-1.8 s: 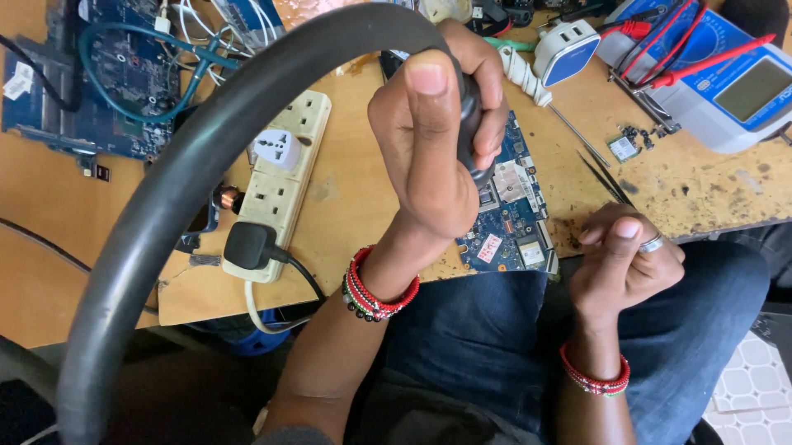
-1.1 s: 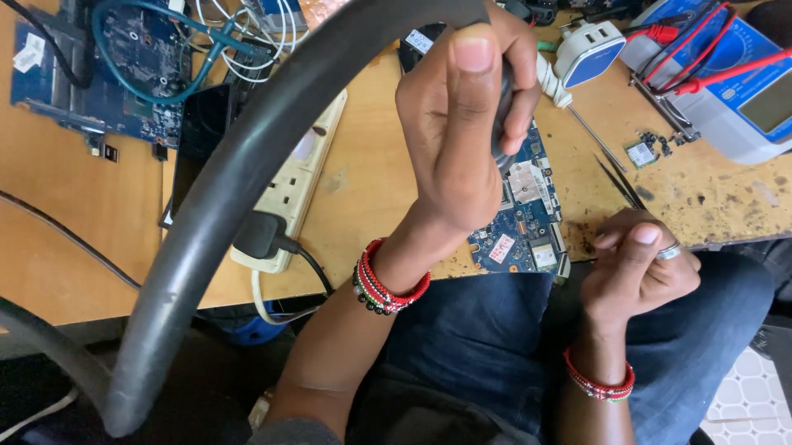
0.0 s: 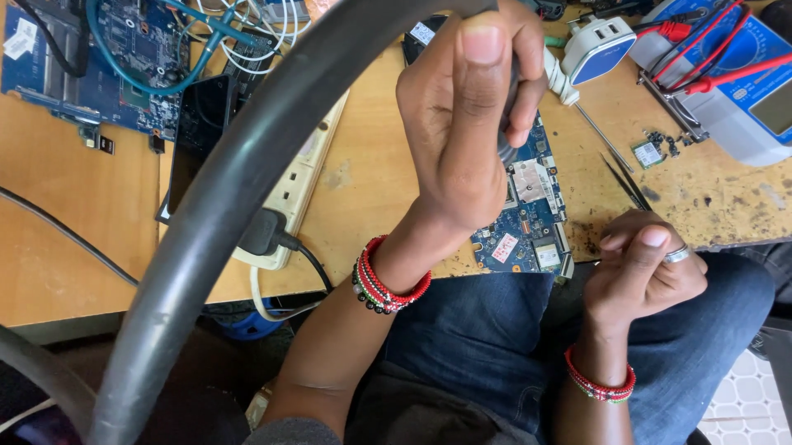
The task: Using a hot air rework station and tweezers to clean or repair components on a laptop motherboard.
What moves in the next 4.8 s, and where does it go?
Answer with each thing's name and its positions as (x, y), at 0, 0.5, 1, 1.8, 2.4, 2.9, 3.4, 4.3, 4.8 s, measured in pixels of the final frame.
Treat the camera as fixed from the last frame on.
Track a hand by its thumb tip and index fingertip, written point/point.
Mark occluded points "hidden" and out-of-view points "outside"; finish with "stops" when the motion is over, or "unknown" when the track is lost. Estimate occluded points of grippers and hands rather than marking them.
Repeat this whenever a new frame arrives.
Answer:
black hot air gun with hose: (510, 99) (513, 94) (521, 95) (527, 95) (528, 94) (529, 91) (526, 92) (530, 94) (537, 98)
left hand: (486, 38)/(534, 92) (487, 44)/(540, 84) (495, 44)/(548, 85) (504, 45)/(552, 88) (497, 43)/(558, 75) (503, 41)/(556, 73) (501, 39)/(550, 83) (505, 39)/(557, 78) (508, 45)/(566, 81)

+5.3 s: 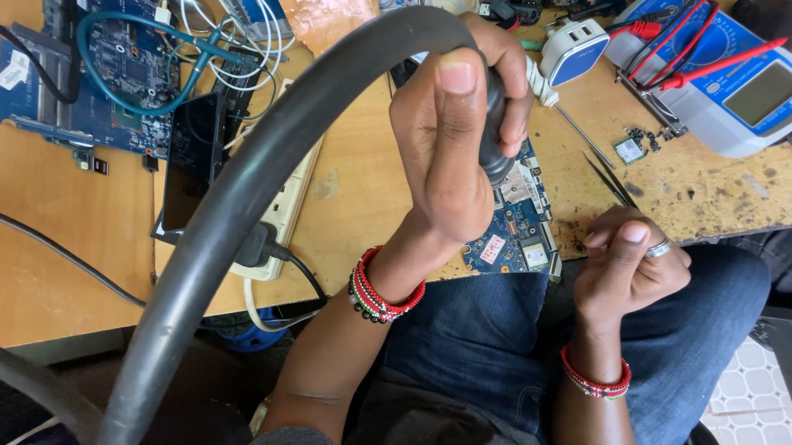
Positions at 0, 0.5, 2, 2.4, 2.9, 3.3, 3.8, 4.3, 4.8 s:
left hand: (456, 69)/(522, 96) (457, 68)/(523, 103) (468, 72)/(535, 109) (461, 68)/(528, 110) (449, 71)/(516, 100) (458, 76)/(523, 106) (471, 80)/(534, 110) (466, 76)/(531, 106) (439, 66)/(512, 99)

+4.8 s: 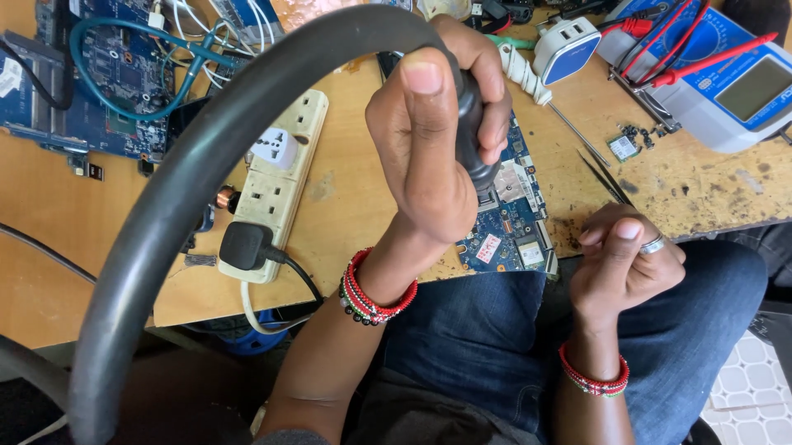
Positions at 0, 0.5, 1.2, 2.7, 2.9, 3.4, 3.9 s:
left hand: (422, 69)/(499, 100) (423, 68)/(495, 99) (421, 68)/(496, 100) (438, 75)/(512, 108) stops

